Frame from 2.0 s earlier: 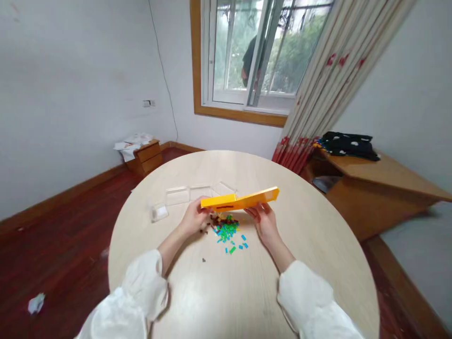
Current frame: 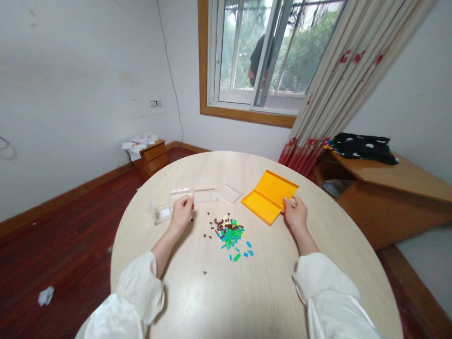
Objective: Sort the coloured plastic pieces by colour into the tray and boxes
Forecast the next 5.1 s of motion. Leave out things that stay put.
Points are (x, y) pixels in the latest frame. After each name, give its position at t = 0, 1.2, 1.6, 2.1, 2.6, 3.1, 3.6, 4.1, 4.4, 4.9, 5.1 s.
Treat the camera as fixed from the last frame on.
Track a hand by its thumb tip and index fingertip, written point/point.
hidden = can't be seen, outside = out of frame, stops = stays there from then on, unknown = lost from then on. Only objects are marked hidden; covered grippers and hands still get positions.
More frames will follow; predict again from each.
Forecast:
yellow hinged plastic tray: (269, 197) (256, 195) stops
small clear box with white label: (162, 214) (162, 214) (162, 214) (162, 214) (138, 217) (143, 200) (154, 203) stops
pile of small coloured plastic pieces: (230, 234) (230, 234) (230, 234) (230, 234) (230, 234) (229, 236) (225, 236) (228, 248) (230, 244) (224, 250) (227, 247)
left hand: (194, 196)/(191, 208) (194, 206)/(196, 199) (189, 200)/(189, 198) (194, 202)/(195, 200) (171, 215)/(164, 205) (163, 203)/(157, 211) (195, 233)/(195, 213) (231, 235)/(236, 222) (222, 251)/(225, 230) (232, 297)/(234, 259) (226, 269)/(224, 239)
right hand: (283, 197)/(285, 195) (228, 204)/(228, 193) (234, 203)/(234, 198) (237, 205)/(235, 199) (242, 222)/(242, 209) (232, 236)/(237, 217) (222, 251)/(229, 226) (226, 264)/(226, 239) (234, 247)/(241, 225) (214, 240)/(207, 225) (224, 234)/(221, 218)

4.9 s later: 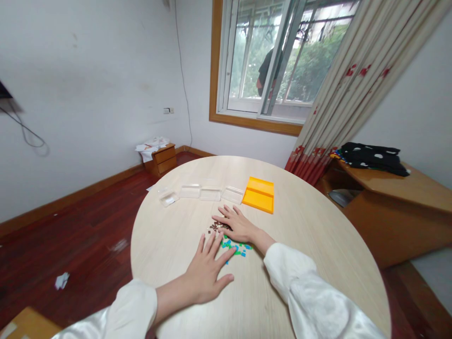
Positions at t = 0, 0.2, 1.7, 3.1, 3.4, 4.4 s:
pile of small coloured plastic pieces: (227, 239) (230, 238) (227, 239) (237, 245) (228, 238) (221, 240)
left hand: (233, 277)/(236, 247) (229, 255)/(228, 231) (238, 303)/(250, 266) (235, 251)/(241, 235) (239, 298)/(250, 266) (222, 233)/(220, 217)
right hand: (219, 230)/(214, 218) (228, 226)/(225, 213) (236, 241)/(236, 220) (240, 267)/(243, 240) (234, 234)/(239, 214) (225, 225)/(219, 217)

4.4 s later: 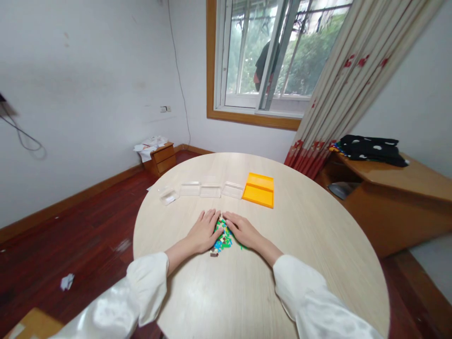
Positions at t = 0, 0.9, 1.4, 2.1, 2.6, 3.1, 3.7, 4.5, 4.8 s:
pile of small coloured plastic pieces: (222, 235) (227, 233) (236, 234) (234, 224) (236, 228) (238, 226) (238, 236) (237, 227) (236, 224)
left hand: (223, 228)/(221, 213) (217, 262)/(219, 216) (236, 255)/(237, 213) (237, 230)/(241, 215) (226, 257)/(228, 210) (251, 235)/(246, 208) (242, 202)/(243, 201) (235, 245)/(240, 206) (236, 239)/(239, 204)
right hand: (225, 220)/(219, 213) (266, 251)/(280, 222) (234, 255)/(241, 218) (237, 230)/(233, 217) (249, 253)/(255, 218) (234, 228)/(233, 211) (242, 207)/(236, 202) (231, 243)/(240, 211) (231, 235)/(236, 210)

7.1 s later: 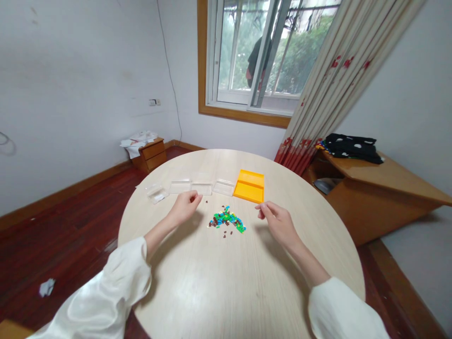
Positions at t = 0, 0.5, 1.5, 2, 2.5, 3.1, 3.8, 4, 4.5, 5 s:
yellow hinged plastic tray: (250, 186) (250, 186) (260, 190) (264, 195) (268, 198) stops
clear rectangular plastic box: (181, 186) (182, 186) (192, 186) (206, 193) (201, 190) stops
clear rectangular plastic box: (202, 188) (202, 188) (214, 190) (228, 199) (221, 195) stops
left hand: (200, 196)/(195, 206) (193, 193)/(192, 184) (204, 197)/(209, 193) (215, 203)/(220, 200) (209, 198)/(211, 195) (200, 207)/(207, 202) (201, 206)/(204, 208) stops
right hand: (260, 204)/(255, 211) (245, 203)/(241, 206) (250, 205)/(250, 200) (257, 211)/(256, 208) (253, 210)/(250, 204) (240, 218)/(234, 216) (241, 218)/(235, 217) (242, 218)/(235, 218) (242, 218)/(235, 218) (245, 220)/(237, 220)

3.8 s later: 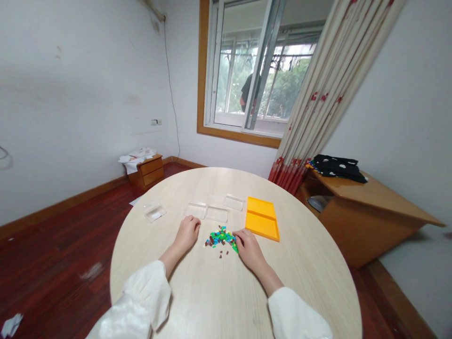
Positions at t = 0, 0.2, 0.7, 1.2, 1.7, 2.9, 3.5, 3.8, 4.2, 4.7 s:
small brown plastic piece: hidden hidden hidden hidden hidden (194, 221) (200, 220) (209, 222) (209, 224) (220, 232)
left hand: (198, 224)/(200, 226) (198, 225)/(200, 226) (198, 224)/(200, 226) (198, 224)/(200, 226) (197, 224)/(198, 228) (196, 214)/(194, 221) (202, 220)/(199, 220) (210, 224)/(210, 222) (212, 219)/(208, 231) (221, 233)/(215, 246)
right hand: (237, 237)/(231, 236) (238, 237)/(231, 237) (238, 237)/(232, 236) (241, 239)/(233, 239) (241, 239)/(234, 239) (241, 239)/(234, 238) (241, 235)/(235, 232) (240, 234)/(233, 232) (234, 236)/(226, 232) (222, 240)/(218, 239)

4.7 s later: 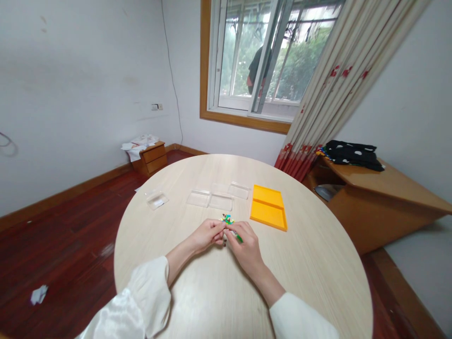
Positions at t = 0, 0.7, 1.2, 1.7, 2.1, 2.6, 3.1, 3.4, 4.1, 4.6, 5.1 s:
yellow hinged plastic tray: (268, 206) (268, 206) (268, 206) (268, 206) (268, 206) (264, 199) (259, 194) (258, 194) (252, 198) (254, 201) (254, 203)
clear rectangular plastic box: (199, 198) (199, 198) (199, 198) (200, 196) (186, 198) (182, 199) stops
clear rectangular plastic box: (221, 202) (221, 202) (221, 202) (221, 202) (208, 196) (205, 193) (205, 191) (201, 189) (200, 190) (198, 187) (197, 187)
clear rectangular plastic box: (239, 191) (239, 191) (239, 191) (239, 191) (239, 191) (239, 191) (233, 187) (231, 190) (223, 197) (214, 193) (214, 194)
small brown plastic piece: (227, 226) (271, 207) stops
left hand: (226, 223)/(219, 236) (204, 201)/(201, 215) (197, 203)/(199, 203) (208, 205)/(212, 204) (200, 201)/(201, 201) (197, 200)/(198, 198) (196, 199)/(197, 197) (194, 198)/(195, 196) (214, 206)/(219, 202) (211, 205)/(215, 199) (232, 231)/(234, 217)
right hand: (227, 230)/(223, 229) (272, 209)/(272, 205) (266, 213)/(263, 210) (260, 217)/(256, 213) (255, 219)/(252, 215) (248, 208)/(249, 198) (244, 202)/(243, 194) (244, 206)/(240, 196) (247, 209)/(243, 200) (255, 219)/(253, 219) (231, 231)/(227, 215)

